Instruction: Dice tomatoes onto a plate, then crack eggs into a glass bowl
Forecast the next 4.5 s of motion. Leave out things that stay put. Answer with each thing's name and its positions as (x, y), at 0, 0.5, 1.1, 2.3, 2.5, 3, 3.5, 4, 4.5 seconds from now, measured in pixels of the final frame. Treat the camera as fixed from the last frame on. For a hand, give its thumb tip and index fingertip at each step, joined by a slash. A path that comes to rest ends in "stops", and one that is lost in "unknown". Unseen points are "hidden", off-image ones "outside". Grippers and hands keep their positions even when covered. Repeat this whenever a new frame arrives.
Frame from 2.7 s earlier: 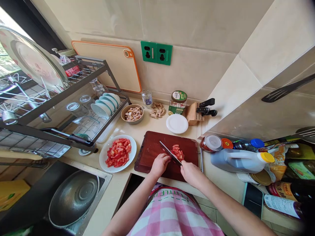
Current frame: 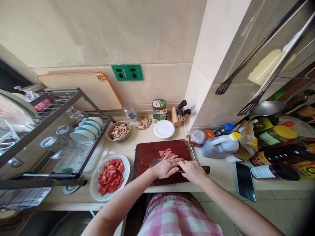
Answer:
black-handled cleaver: (170, 165) (178, 166) (181, 169) (179, 166) (175, 164) (170, 159) (121, 171) (122, 171) (121, 175)
batch of diced tomato: (169, 155) (168, 153) (173, 157) (174, 158) (172, 156) (164, 150) (116, 168) (114, 167) (109, 170)
left hand: (178, 169)/(186, 163) (176, 164)/(182, 160) (167, 158)/(173, 154) (180, 167)/(177, 152) (179, 164)/(178, 152) (173, 162)/(173, 151) (124, 173)/(123, 162) (123, 174)/(126, 164) (119, 173)/(120, 164)
right hand: (184, 172)/(181, 166) (186, 173)/(183, 167) (199, 178)/(197, 174) (178, 175)/(179, 181) (172, 172)/(172, 178) (165, 174)/(166, 179) (117, 186)/(122, 189) (118, 186)/(123, 189) (119, 187)/(124, 191)

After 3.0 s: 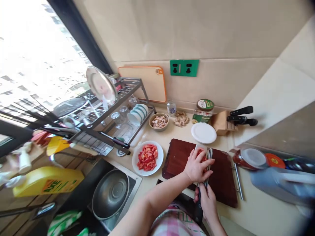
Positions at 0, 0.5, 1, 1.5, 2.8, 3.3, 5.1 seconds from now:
black-handled cleaver: (207, 167) (157, 157) (157, 158) (156, 161) (219, 163) (207, 175) (88, 235)
batch of diced tomato: (202, 155) (152, 152) (150, 151) (146, 152) hidden hidden hidden
small tomato scraps: hidden (196, 161) (196, 161) (196, 161) (196, 161) hidden outside
left hand: (213, 174)/(214, 161) (159, 160)/(160, 150) (157, 160)/(162, 152) (154, 158)/(157, 150) (187, 172)/(187, 162) (197, 165)/(195, 154) outside
right hand: (199, 181)/(198, 186) (153, 168)/(155, 173) (153, 169)/(155, 173) (154, 170)/(156, 175) (227, 174)/(231, 180) (214, 186)/(218, 192) outside

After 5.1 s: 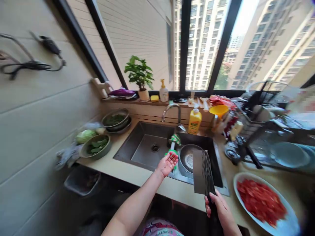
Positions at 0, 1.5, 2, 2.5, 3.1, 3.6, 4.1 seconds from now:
black-handled cleaver: (203, 172) (162, 139) (158, 134) (152, 135) (168, 138) (161, 136) (168, 129)
green and white striped dishcloth: (175, 139) (175, 139) (174, 138) (163, 135) (172, 139) (172, 138) (174, 140)
chrome faucet lever: (182, 128) (179, 123) (182, 125) stops
left hand: (171, 154)/(173, 153) (164, 134)/(164, 135) (155, 140)/(156, 137) (148, 143)/(151, 138) (164, 131)/(165, 132) (160, 133)/(160, 132) (165, 129)/(165, 130)
right hand: (208, 191)/(208, 197) (181, 128)/(180, 123) (176, 138)/(175, 137) (165, 132)/(165, 132) (175, 138)/(173, 137) (178, 139)/(176, 138) (181, 135)/(181, 130)

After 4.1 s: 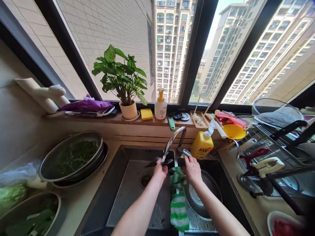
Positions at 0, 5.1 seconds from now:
left hand: (162, 159)/(162, 161) outside
right hand: (186, 167)/(184, 158) outside

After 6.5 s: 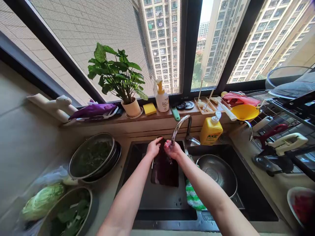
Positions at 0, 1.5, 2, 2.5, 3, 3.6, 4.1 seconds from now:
dark red cutting board with metal handle: (165, 167) (159, 167) (165, 173) (177, 166) (176, 157) (158, 176) (162, 177)
green and white striped dishcloth: hidden (176, 165) (167, 157) (178, 160) (176, 163) (184, 156) (186, 158)
left hand: (159, 145)/(162, 138) (147, 155)/(149, 151) (165, 150)/(169, 149) (171, 143)/(175, 137) (167, 141)/(166, 135) (143, 165)/(142, 163) (159, 161)/(160, 162)
right hand: (166, 142)/(163, 143) (170, 163)/(171, 161) (165, 164)/(162, 157) (178, 159)/(177, 156) (178, 171)/(176, 168) (187, 153)/(189, 152) (175, 149)/(176, 149)

